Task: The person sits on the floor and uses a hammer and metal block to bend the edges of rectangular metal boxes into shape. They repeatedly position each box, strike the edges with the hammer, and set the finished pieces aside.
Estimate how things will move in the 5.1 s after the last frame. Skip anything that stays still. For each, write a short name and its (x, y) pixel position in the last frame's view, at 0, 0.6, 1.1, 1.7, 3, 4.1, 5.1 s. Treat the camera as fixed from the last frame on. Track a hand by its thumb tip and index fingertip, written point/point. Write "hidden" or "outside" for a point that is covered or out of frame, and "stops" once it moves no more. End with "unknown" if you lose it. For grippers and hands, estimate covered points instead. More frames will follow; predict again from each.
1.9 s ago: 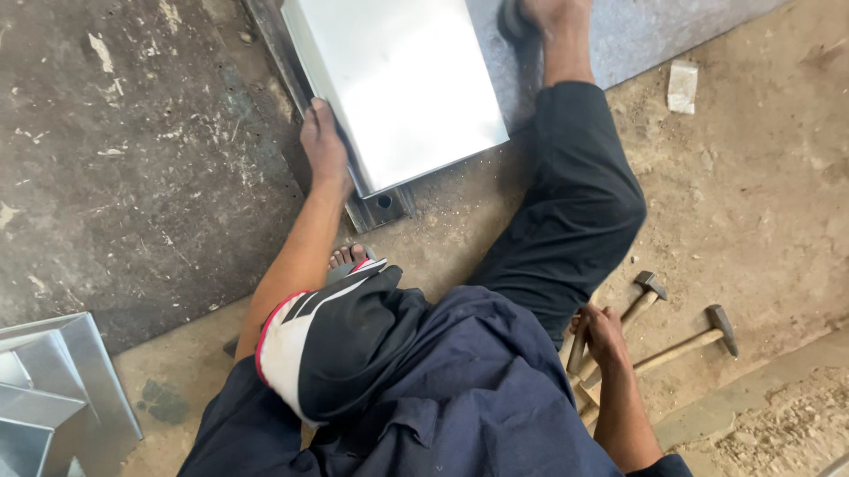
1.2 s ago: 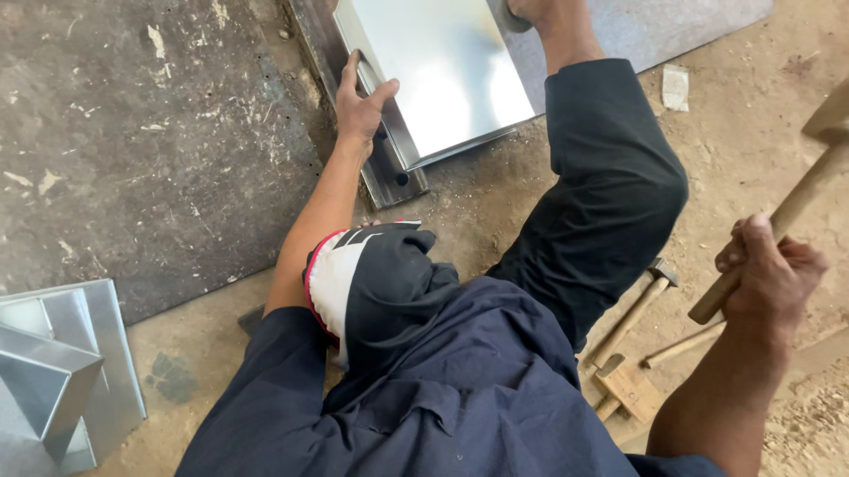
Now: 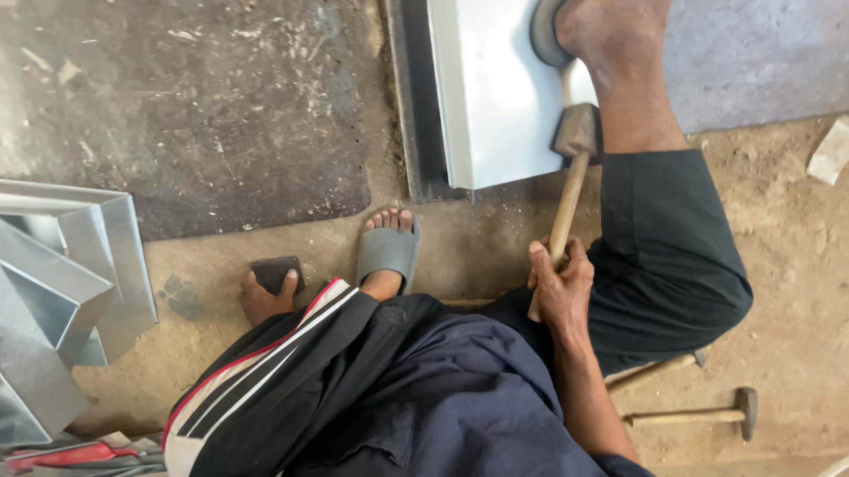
wooden mallet: (572, 183) (554, 197) (536, 181) (527, 214) (504, 79) outside (506, 123)
dark metal block tool with handle: (275, 276) (304, 269) (433, 142) (441, 159) (420, 39) outside (438, 60)
left hand: (409, 221)/(409, 208) (316, 247)/(315, 241) (434, 136)/(422, 104) (448, 158)/(433, 125) (438, 36)/(422, 9) outside (444, 66)/(428, 33)
right hand: (537, 248)/(543, 246) (552, 260)/(532, 288) (532, 248)/(517, 271) (526, 289)/(516, 307) (523, 172)/(522, 212) (524, 65)/(521, 115) (522, 205)/(520, 236)

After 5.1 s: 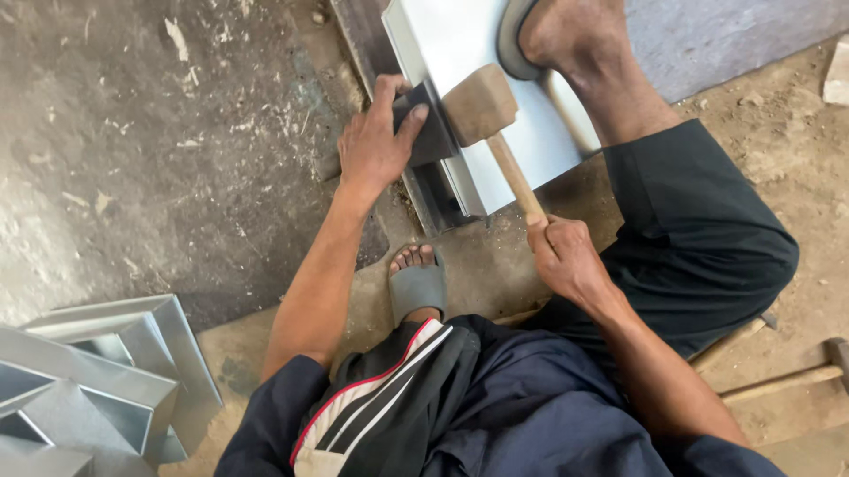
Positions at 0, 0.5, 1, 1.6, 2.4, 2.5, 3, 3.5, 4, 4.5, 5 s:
shiny sheet-metal box: (471, 73) (471, 73) (471, 73) (471, 73) (520, 101) (521, 106) (651, 309) (536, 60) (523, 58) (521, 93) (492, 95)
wooden mallet: (499, 146) (529, 191) (551, 227) (566, 266) (534, 270) (534, 270) (534, 270) (534, 270) (525, 242) (755, 307) (669, 237)
dark metal block tool with handle: (419, 127) (442, 173) (451, 195) (339, 273) (314, 321) (310, 329) (310, 329) (310, 329) (310, 329) (310, 329) (342, 307)
left hand: (426, 108)/(404, 83) (446, 160)/(426, 132) (462, 180)/(440, 155) (321, 264)/(308, 236) (465, 122)/(428, 101) (491, 122)/(419, 87) (400, 324)/(444, 191) (462, 123)/(383, 81) (484, 121)/(410, 78) (485, 132)/(431, 101) (343, 261)/(313, 241)
right hand: (537, 217)/(543, 247) (557, 268)/(562, 296) (571, 293)/(570, 315) (564, 315)/(580, 342) (774, 411)/(766, 395) (761, 353)/(766, 336) (666, 276)/(801, 108) (574, 100)/(551, 93) (511, 274)/(518, 269) (674, 337)/(651, 318) (636, 311)/(624, 320)

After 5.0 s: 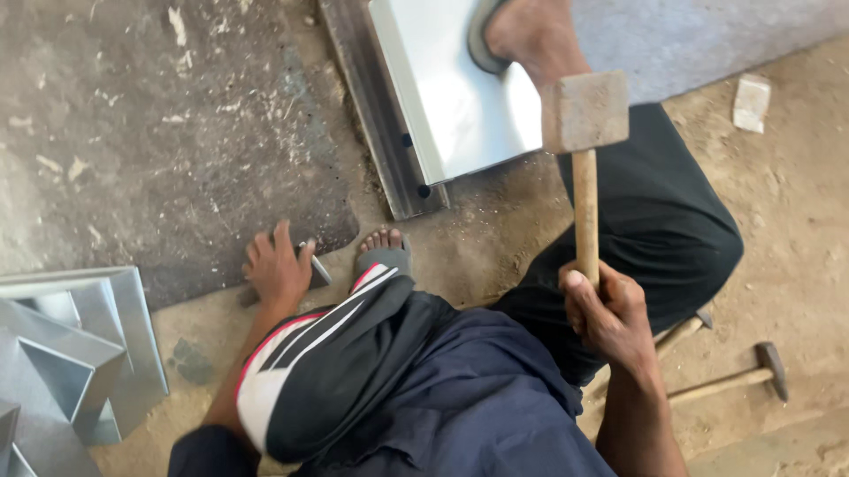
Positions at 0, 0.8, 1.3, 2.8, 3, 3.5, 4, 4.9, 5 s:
wooden mallet: (585, 172) (500, 156) (497, 188) (445, 50) (433, 27) (444, 7) (458, 56) (490, 150) (484, 165)
dark metal block tool with handle: (305, 274) (331, 236) (409, 149) (370, 37) (360, 20) (361, 19) (381, 56) (408, 128) (410, 136)
left hand: (312, 245)/(284, 223) (333, 244)/(318, 234) (419, 160)/(396, 138) (383, 35)/(367, 22) (379, 14)/(364, 6) (380, 13)/outside (390, 53)/(376, 36) (414, 128)/(399, 104) (414, 133)/(399, 110)
right hand: (573, 271)/(565, 284) (510, 236)/(511, 256) (521, 258)/(512, 287) (479, 133)/(477, 170) (468, 110)/(469, 150) (473, 89)/(474, 133) (480, 143)/(479, 181) (507, 228)/(503, 256) (508, 235)/(508, 262)

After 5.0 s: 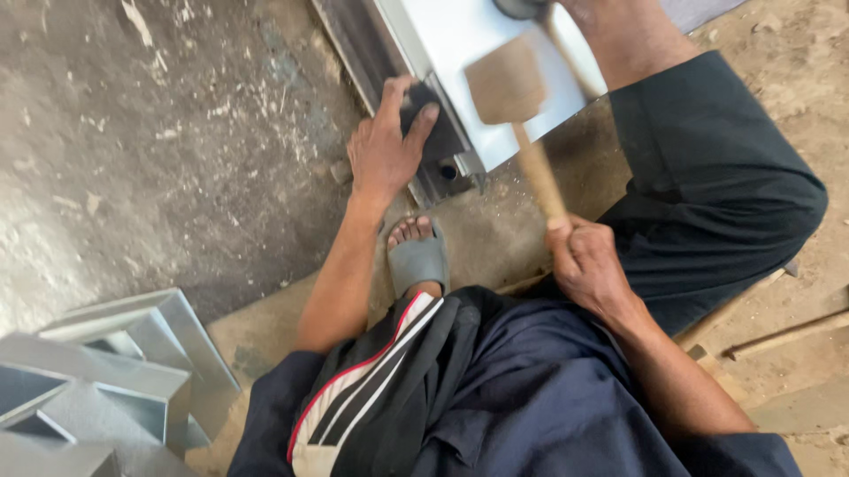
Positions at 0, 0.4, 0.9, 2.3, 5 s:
shiny sheet-metal box: (458, 46) (458, 46) (458, 46) outside outside
wooden mallet: (521, 133) (546, 165) (585, 197) (548, 235) (548, 235)
dark metal block tool with handle: (430, 126) (444, 156) (424, 156) (327, 256) (327, 256)
left hand: (432, 107)/(409, 79) (448, 132)/(422, 103) (415, 153)/(397, 126) (437, 209)/(437, 196) unknown
right hand: (559, 216)/(561, 246) (573, 243)/(566, 269) (587, 282)/(611, 325) (616, 60)/(615, 61) (513, 56)/outside

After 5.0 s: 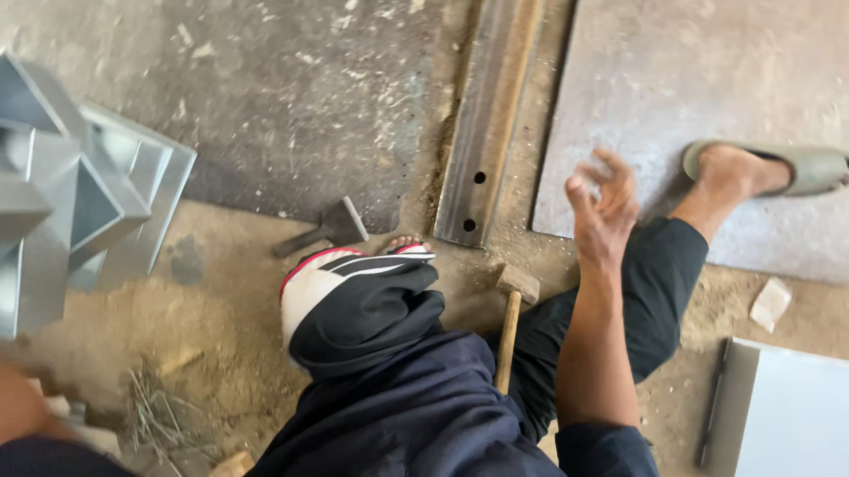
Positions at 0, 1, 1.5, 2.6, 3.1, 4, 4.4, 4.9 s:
wooden mallet: (512, 315) (512, 315) (519, 319) (541, 241) (562, 246) (517, 277) (543, 253) (558, 168)
dark metal block tool with handle: (334, 225) (334, 225) (334, 225) (340, 230) (347, 230) (470, 221) (476, 192) (489, 142)
right hand: (580, 183)/(601, 160) (586, 200)/(573, 202) (504, 319)/(519, 320) (525, 294)/(509, 317) (539, 316)/(518, 332) (510, 350)/(495, 366) (520, 319)/(505, 342) (540, 247)/(524, 276)

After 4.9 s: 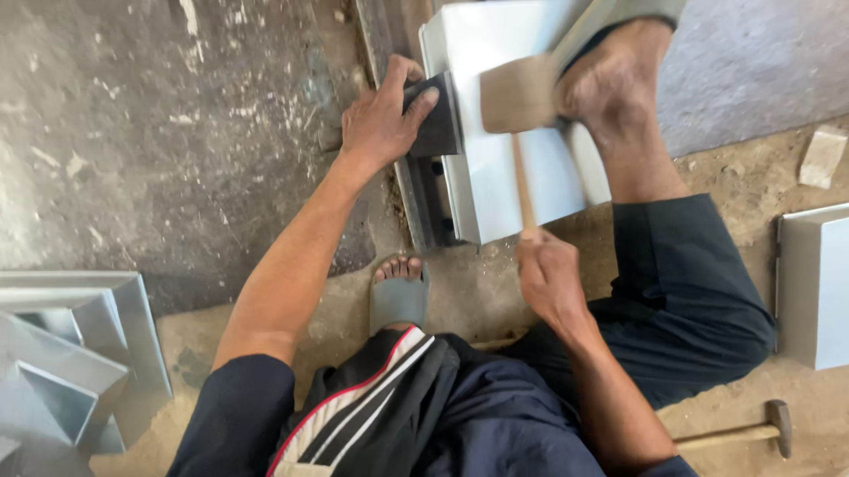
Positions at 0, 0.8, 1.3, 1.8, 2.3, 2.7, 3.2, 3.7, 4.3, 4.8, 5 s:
shiny sheet-metal box: (507, 139) (507, 139) (507, 139) (507, 139) (507, 139) (507, 139) (507, 139) (507, 139) (507, 139) (541, 161) (547, 158)
wooden mallet: (519, 143) (505, 51) (521, 52) (533, 109) (524, 160) (539, 200) (546, 250) (542, 286) (520, 301) (529, 324) (529, 324)
dark metal block tool with handle: (427, 119) (421, 55) (427, 73) (433, 111) (441, 150) (453, 182) (467, 224) (473, 234) (331, 309) (258, 340) hidden
left hand: (433, 96)/(413, 77) (431, 25)/(413, 14) (434, 42)/(416, 26) (437, 78)/(419, 64) (442, 121)/(426, 105) (450, 153)/(431, 135) (460, 195)/(440, 174) (463, 209)/(444, 188) (324, 274)/(307, 259) (493, 163)/(447, 123) (483, 158)/(430, 119)
right hand: (533, 230)/(527, 265) (522, 143)/(520, 189) (525, 150)/(524, 191) (528, 202)/(526, 235) (535, 240)/(532, 274) (540, 281)/(538, 307) (547, 319)/(545, 344) (554, 344)/(549, 361) (514, 326)/(526, 348) (589, 374)/(595, 380) (623, 436)/(618, 435)

